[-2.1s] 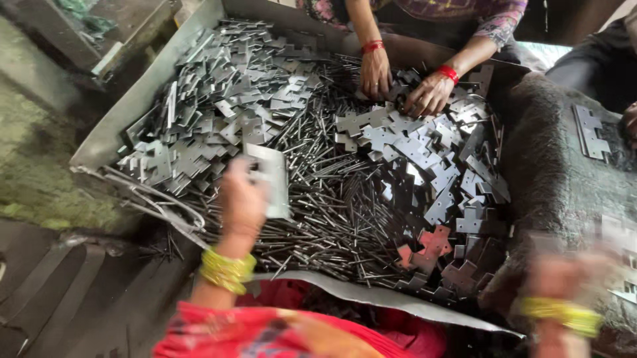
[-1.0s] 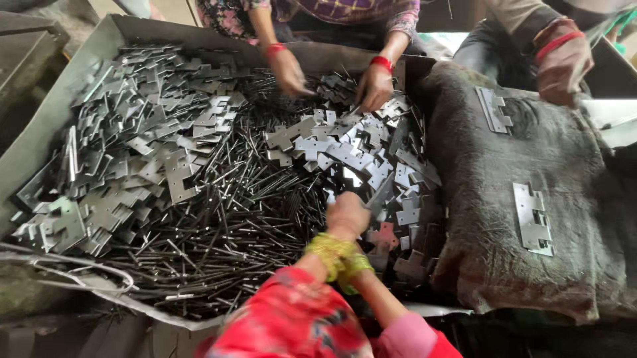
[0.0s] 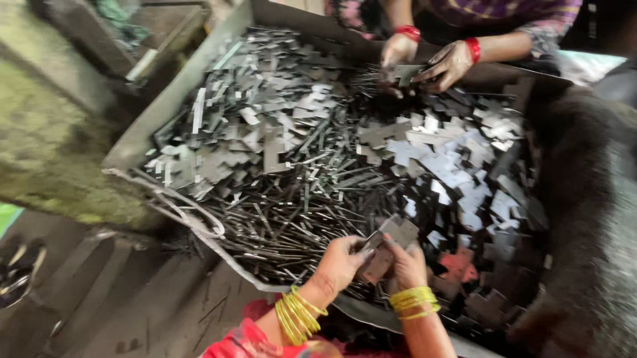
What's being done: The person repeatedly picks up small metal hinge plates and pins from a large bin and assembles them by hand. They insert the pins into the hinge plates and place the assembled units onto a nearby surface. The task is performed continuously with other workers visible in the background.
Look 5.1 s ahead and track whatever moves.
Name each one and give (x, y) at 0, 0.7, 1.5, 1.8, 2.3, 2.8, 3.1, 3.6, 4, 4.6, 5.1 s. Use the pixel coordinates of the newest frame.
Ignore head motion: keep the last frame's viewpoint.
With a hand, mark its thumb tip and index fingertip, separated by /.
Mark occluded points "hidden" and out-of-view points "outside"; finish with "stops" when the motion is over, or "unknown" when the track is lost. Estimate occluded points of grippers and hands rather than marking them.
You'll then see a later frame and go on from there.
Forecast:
notched steel hinge plate: (388, 249) outside outside outside outside outside outside outside outside outside hidden
notched steel hinge plate: (384, 245) outside outside outside outside outside outside outside outside outside hidden
notched steel hinge plate: hidden (269, 146) (389, 272) (402, 259) (422, 240) (416, 254) (416, 260) (344, 248) (435, 249) outside outside
notched steel hinge plate: hidden hidden hidden hidden hidden (341, 222) (411, 253) (341, 244) (435, 246) outside outside
notched steel hinge plate: hidden hidden hidden hidden hidden hidden hidden hidden hidden (317, 170) (399, 227)
left hand: (374, 247)/(375, 244) (271, 160)/(253, 166) (392, 277)/(388, 257) (350, 208)/(348, 201) (399, 166)/(398, 167) (330, 206)/(331, 200) (418, 236)/(413, 225) (336, 256)/(340, 248) (254, 169)/(239, 164) (311, 170)/(315, 164) (338, 232)/(343, 220)
right hand: (390, 235)/(393, 223) (635, 328)/outside (378, 281)/(372, 271) (408, 229)/(409, 230) (431, 254)/(435, 248) (423, 233)/(417, 226) (433, 238)/(405, 235) (359, 241)/(373, 218) (454, 261)/(456, 252) (560, 267)/(540, 264) (398, 240)/(398, 221)

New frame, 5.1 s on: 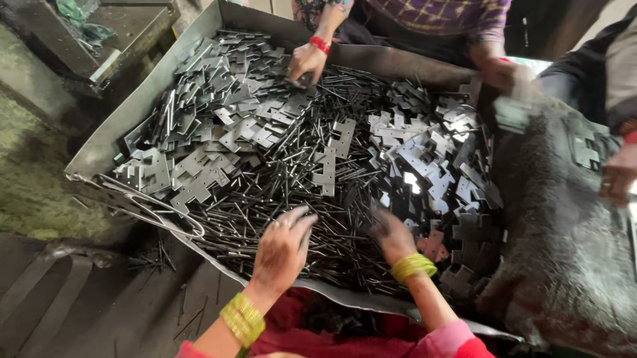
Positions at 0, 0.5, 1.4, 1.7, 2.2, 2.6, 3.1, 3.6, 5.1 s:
notched steel hinge plate: (372, 221) (411, 220) (377, 240) (363, 240) (363, 247) (335, 261) (557, 235) outside outside
notched steel hinge plate: (325, 171) (335, 164) (351, 239) (355, 240) (357, 245) (331, 260) (555, 233) outside outside
notched steel hinge plate: hidden hidden hidden hidden hidden hidden hidden (405, 234) (442, 266)
left hand: (313, 230)/(318, 218) (331, 181)/(328, 176) (354, 256)/(351, 237) (346, 256)/(340, 250) (345, 261)/(327, 238) (322, 262)/(329, 248) (202, 187)/(200, 188) (370, 235)/(385, 225) (415, 217)/(408, 210)
right hand: (373, 234)/(373, 215) (402, 225)/(404, 209) (381, 226)/(364, 222) (371, 225)/(358, 224) (374, 233)/(364, 226) (340, 244)/(348, 228) (557, 244)/(569, 245) (434, 232)/(399, 231) (433, 247)/(422, 244)

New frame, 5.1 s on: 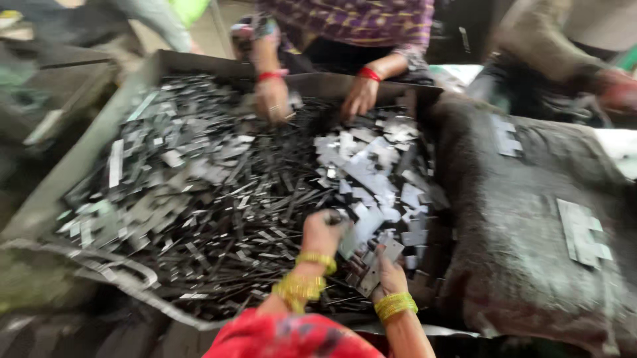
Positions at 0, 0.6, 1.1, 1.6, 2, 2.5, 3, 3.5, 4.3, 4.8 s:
notched steel hinge plate: (378, 265) (241, 294) (442, 208) (555, 232) stops
notched steel hinge plate: (358, 232) (241, 288) (436, 205) (552, 232) stops
notched steel hinge plate: hidden hidden hidden (304, 221) (338, 207) (379, 252) (370, 264) (332, 243) (285, 246) (346, 271)
notched steel hinge plate: hidden hidden hidden hidden hidden hidden (335, 170) (279, 252) (278, 254) (345, 269)
left hand: (354, 222)/(348, 217) (262, 284)/(264, 273) (168, 205)/(166, 207) (297, 253)/(303, 242) (249, 282)/(251, 265) (343, 192)/(340, 191) (332, 179)/(327, 171) (260, 250)/(270, 241) (273, 279)/(273, 275) (173, 217)/(173, 220)
right hand: (381, 248)/(372, 248) (281, 261)/(288, 239) (460, 219)/(467, 208) (390, 237)/(352, 245) (330, 217)/(334, 207) (379, 239)/(376, 236) (368, 255)/(365, 246) (328, 238)/(323, 230) (282, 246)/(290, 226) (350, 265)/(353, 259)

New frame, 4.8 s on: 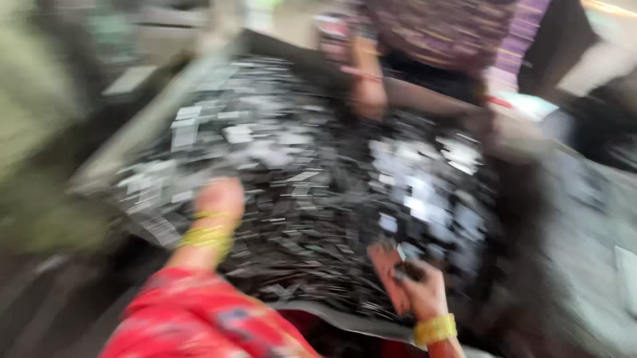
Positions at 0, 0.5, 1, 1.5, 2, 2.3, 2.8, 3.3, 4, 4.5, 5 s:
notched steel hinge plate: (390, 276) (558, 235) (576, 260) (576, 260) (576, 260) (576, 260) (576, 260) hidden hidden hidden hidden
notched steel hinge plate: (388, 274) (554, 235) (572, 260) (572, 260) (572, 260) (572, 260) (572, 260) hidden hidden hidden hidden
notched steel hinge plate: hidden (286, 207) (347, 268) (380, 217) (437, 282) (394, 278) (380, 257) (286, 267) (605, 314) outside outside
notched steel hinge plate: hidden hidden hidden hidden (399, 210) (331, 244) (375, 251) (282, 265) (602, 310) (636, 282) (636, 282)
notched steel hinge plate: hidden hidden hidden hidden hidden hidden hidden hidden (225, 204) (342, 247) (377, 227)
left hand: (228, 194)/(227, 197) (265, 217)/(266, 195) (323, 269)/(318, 256) (352, 198)/(353, 196) (373, 209)/(371, 203) (328, 249)/(327, 242) (368, 237)/(361, 226) (287, 270)/(291, 265) (220, 212)/(217, 198) (334, 243)/(325, 231) (295, 236)/(308, 248)
right hand: (394, 272)/(397, 267) (554, 243)/(601, 253) (357, 274)/(346, 247) (371, 220)/(375, 218) (426, 269)/(419, 261) (387, 260)/(382, 252) (390, 242)/(371, 240) (317, 267)/(314, 244) (596, 340)/(620, 332) (518, 286)/(530, 248) (383, 210)/(379, 215)

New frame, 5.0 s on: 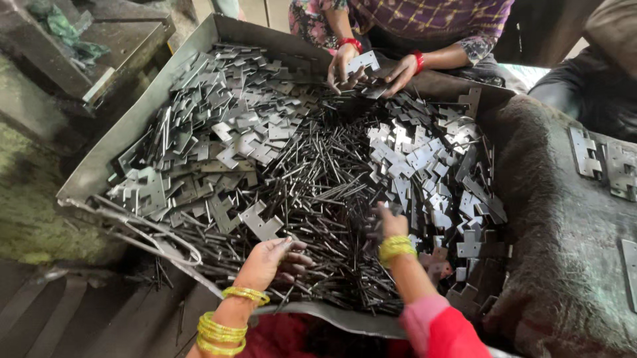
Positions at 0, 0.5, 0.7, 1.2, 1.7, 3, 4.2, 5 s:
notched steel hinge plate: (374, 223) (414, 234) (394, 228) (404, 241) (417, 259) (330, 311) (627, 280) (627, 280)
notched steel hinge plate: hidden hidden hidden (278, 245) (249, 250) (249, 250) (383, 221) (407, 256)
left hand: (287, 239)/(302, 250) (370, 180)/(363, 182) (367, 181)/(357, 185) (262, 248)/(265, 240) (270, 254)/(257, 240) (294, 269)/(297, 262) (307, 253)/(306, 246) (359, 191)/(354, 182)
right hand: (379, 205)/(375, 210) (399, 236)/(401, 237) (377, 228)/(378, 236) (356, 198)/(362, 210) (419, 248)/(425, 248) (343, 298)/(347, 290) (379, 226)/(389, 224) (403, 235)/(398, 232)

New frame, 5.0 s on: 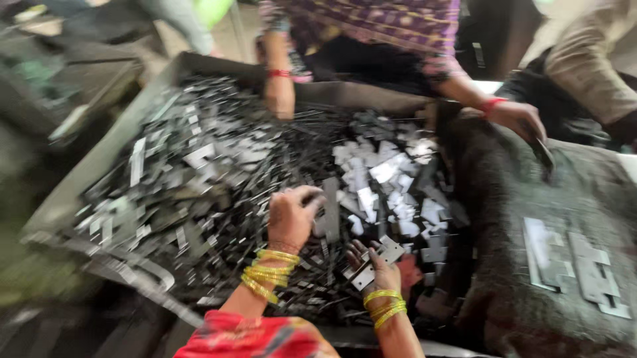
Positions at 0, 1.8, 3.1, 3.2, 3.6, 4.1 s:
notched steel hinge plate: (376, 264) (558, 251) hidden hidden hidden hidden
notched steel hinge plate: hidden (347, 277) (364, 280) (349, 277) (335, 279) (293, 294)
left hand: (325, 204)/(320, 197) (327, 267)/(324, 264) (300, 215)/(297, 217) (313, 236)/(311, 237) (318, 260)/(308, 252) (282, 288)/(286, 278)
right hand: (374, 244)/(370, 242) (372, 279)/(372, 266) (360, 263)/(354, 260) (348, 260)/(341, 259) (344, 257)/(325, 253) (311, 292)/(307, 278)

